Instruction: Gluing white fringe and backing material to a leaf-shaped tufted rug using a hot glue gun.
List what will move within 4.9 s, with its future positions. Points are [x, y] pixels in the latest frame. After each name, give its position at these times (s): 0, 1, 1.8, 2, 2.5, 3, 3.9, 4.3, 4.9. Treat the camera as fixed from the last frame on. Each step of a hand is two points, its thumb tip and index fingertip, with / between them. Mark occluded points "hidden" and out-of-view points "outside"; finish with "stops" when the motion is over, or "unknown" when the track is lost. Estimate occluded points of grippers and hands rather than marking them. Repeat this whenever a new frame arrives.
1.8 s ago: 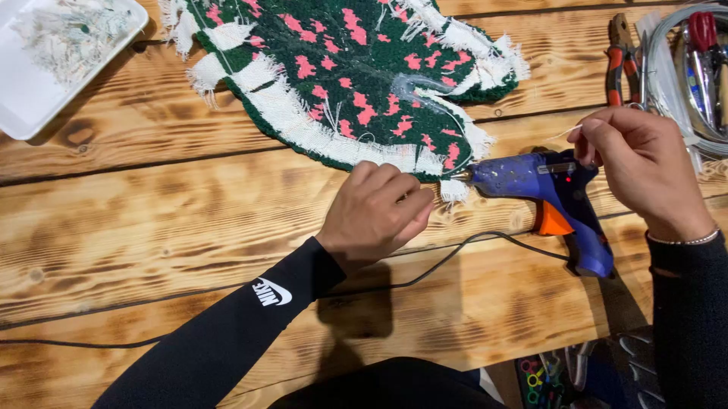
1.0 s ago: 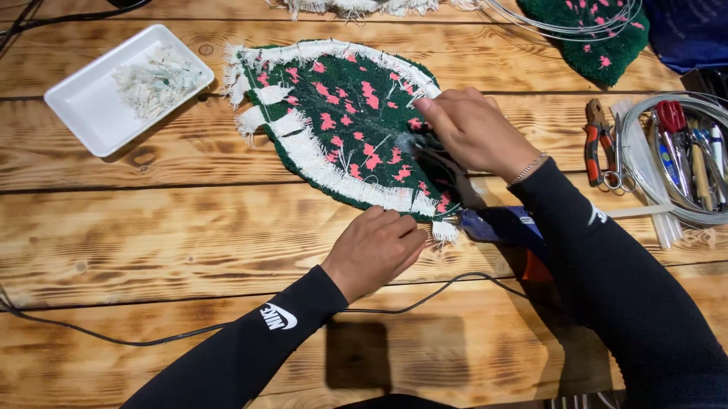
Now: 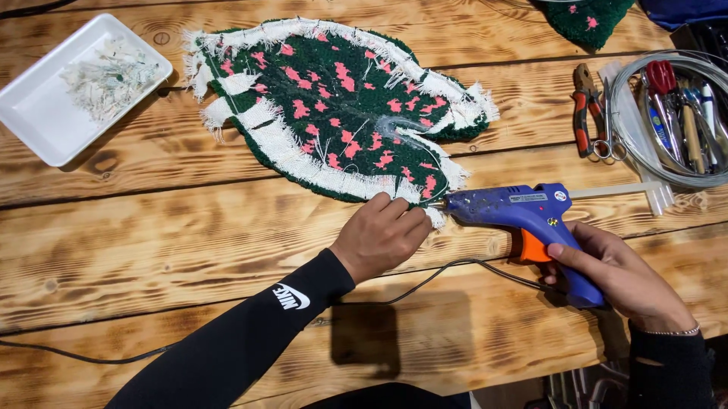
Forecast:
blue hot glue gun: [532, 216] [541, 200] [502, 213] [501, 210] [473, 213] [475, 212] [470, 213] [473, 210] [494, 206]
green and pink leaf-shaped rug with white fringe: [336, 108] [325, 113] [312, 130] [303, 133] [284, 142] [284, 143] [289, 142] stops
left hand: [420, 228]/[417, 224] [416, 227]/[416, 223] [391, 242]/[387, 243] [380, 249]/[376, 247] [369, 251]/[364, 251] [368, 251]/[365, 250] [369, 250]/[367, 247] stops
right hand: [551, 252]/[547, 247] [573, 247]/[557, 208] [545, 237]/[530, 205] [545, 237]/[539, 211] [524, 234]/[520, 208] [523, 234]/[520, 203] [519, 230]/[511, 203] [518, 230]/[511, 204] [536, 228]/[524, 203]

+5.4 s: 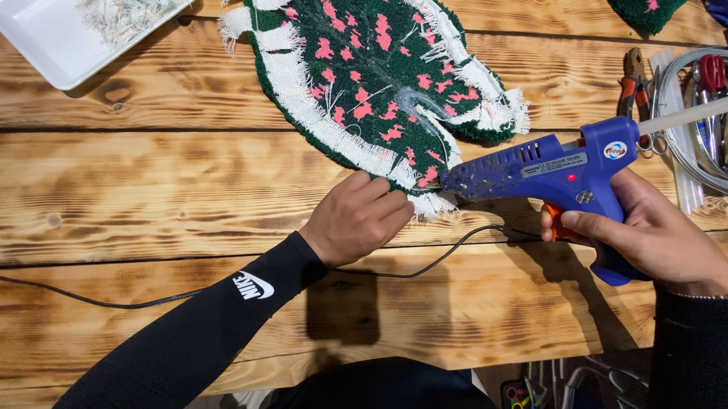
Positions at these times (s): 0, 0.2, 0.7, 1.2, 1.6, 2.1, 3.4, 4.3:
blue hot glue gun: [565, 181] [568, 180] [564, 185] [547, 191] [556, 203] stops
left hand: [400, 214]/[400, 209] [400, 214]/[401, 207] [403, 216]/[411, 204] [404, 218]/[412, 206] [421, 193]/[413, 187] [419, 186]/[408, 184] [422, 193]/[414, 180] [406, 214]/[436, 179]
right hand: [570, 218]/[562, 189] [572, 219]/[563, 185] [571, 223]/[559, 190] [552, 225]/[555, 206] [552, 213]/[586, 188] [414, 244]/[426, 205] [419, 216]/[419, 199] [423, 221]/[430, 203]

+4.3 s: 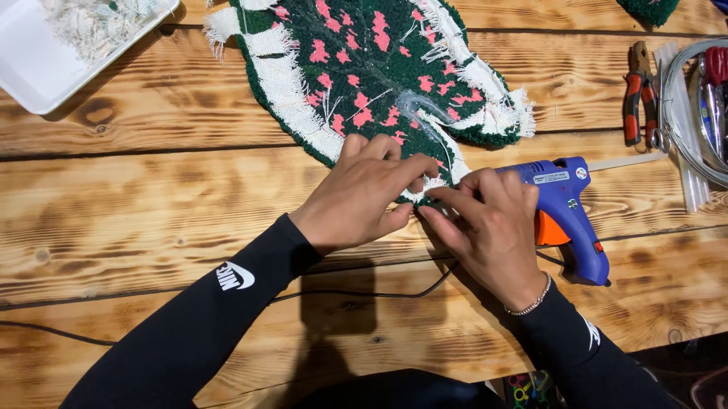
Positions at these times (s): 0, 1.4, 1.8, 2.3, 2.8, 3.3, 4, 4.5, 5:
blue hot glue gun: [552, 192] [552, 192] [552, 192] [552, 192] [556, 192] [560, 191] [570, 191] stops
left hand: [406, 210]/[434, 172] [412, 220]/[437, 164] [413, 222]/[439, 168] [420, 221]/[434, 181] [425, 213]/[422, 190] [424, 212]/[421, 184] [421, 198]/[421, 186] [424, 178]/[417, 176] [423, 188]/[420, 183]
right hand: [424, 216]/[430, 198] [424, 218]/[421, 204] [422, 213]/[422, 199] [430, 214]/[434, 200] [560, 235]/[600, 195] [569, 229]/[578, 206] [575, 227]/[571, 215] stops

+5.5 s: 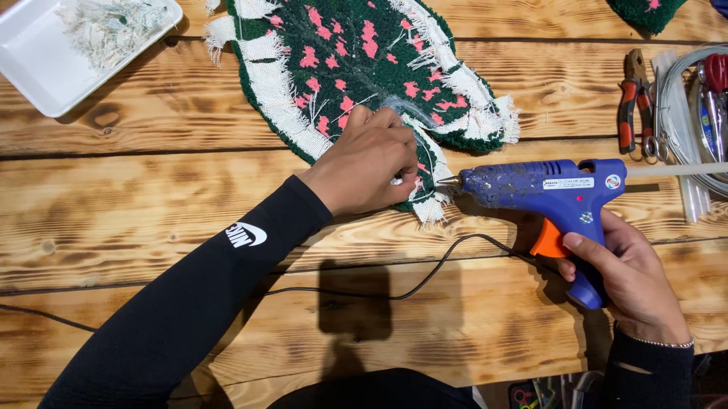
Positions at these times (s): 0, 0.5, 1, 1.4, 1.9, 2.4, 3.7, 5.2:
blue hot glue gun: [563, 199] [564, 200] [568, 205] [571, 209] [561, 204] [557, 203] [570, 208] [577, 204]
right hand: [569, 239]/[563, 221] [568, 239]/[561, 225] [567, 246]/[557, 215] [571, 254]/[552, 234] [565, 223]/[541, 220] [561, 223]/[545, 212] [571, 230]/[557, 226] [576, 226]/[559, 224]

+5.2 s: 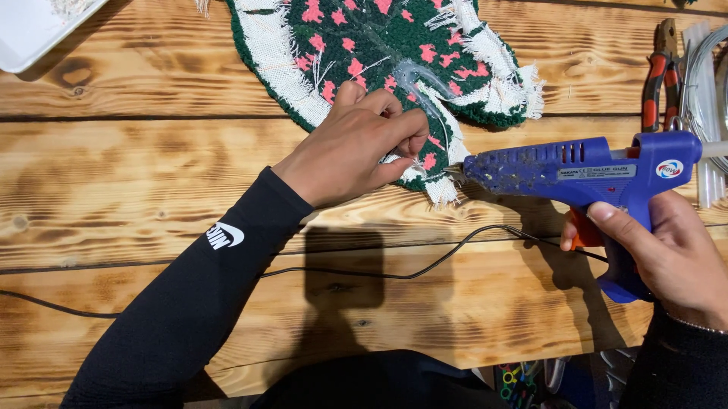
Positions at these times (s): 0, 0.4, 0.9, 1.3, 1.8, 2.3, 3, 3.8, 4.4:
blue hot glue gun: [597, 186] [592, 191] [598, 185] [598, 186] [601, 190] [596, 192] [587, 163] [567, 153] [567, 153]
green and pink leaf-shaped rug with white fringe: [364, 40] [364, 40] [364, 40] [364, 40] [364, 39] [365, 38] [368, 25] stops
left hand: [415, 167]/[410, 151] [412, 165]/[409, 151] [414, 168]/[410, 152] [412, 168]/[408, 152] [412, 166]/[410, 150] [412, 166]/[410, 150] [408, 168]/[407, 153] [394, 156]/[410, 150] [396, 172]/[408, 150]
right hand: [593, 210]/[573, 207] [589, 214]/[572, 211] [594, 207]/[574, 204] [595, 206]/[577, 205] [599, 212]/[579, 209] [592, 215]/[573, 209] [596, 180]/[561, 180] [485, 201]/[511, 178] [449, 177]/[449, 158]

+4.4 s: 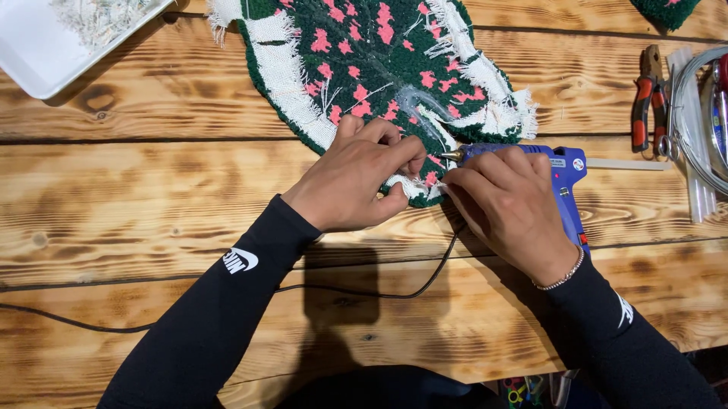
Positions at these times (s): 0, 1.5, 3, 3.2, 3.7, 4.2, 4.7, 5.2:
left hand: [397, 194]/[408, 173] [403, 191]/[413, 174] [418, 199]/[429, 180] [420, 202]/[434, 184] [430, 194]/[436, 183] [426, 171]/[448, 128] [406, 192]/[447, 130] [405, 197]/[449, 133]
right hand: [448, 197]/[446, 180] [424, 225]/[437, 194] [458, 219]/[451, 187] [453, 221]/[448, 188] [458, 215]/[456, 190] [445, 224]/[429, 189] [446, 214]/[439, 187] [443, 220]/[435, 191]

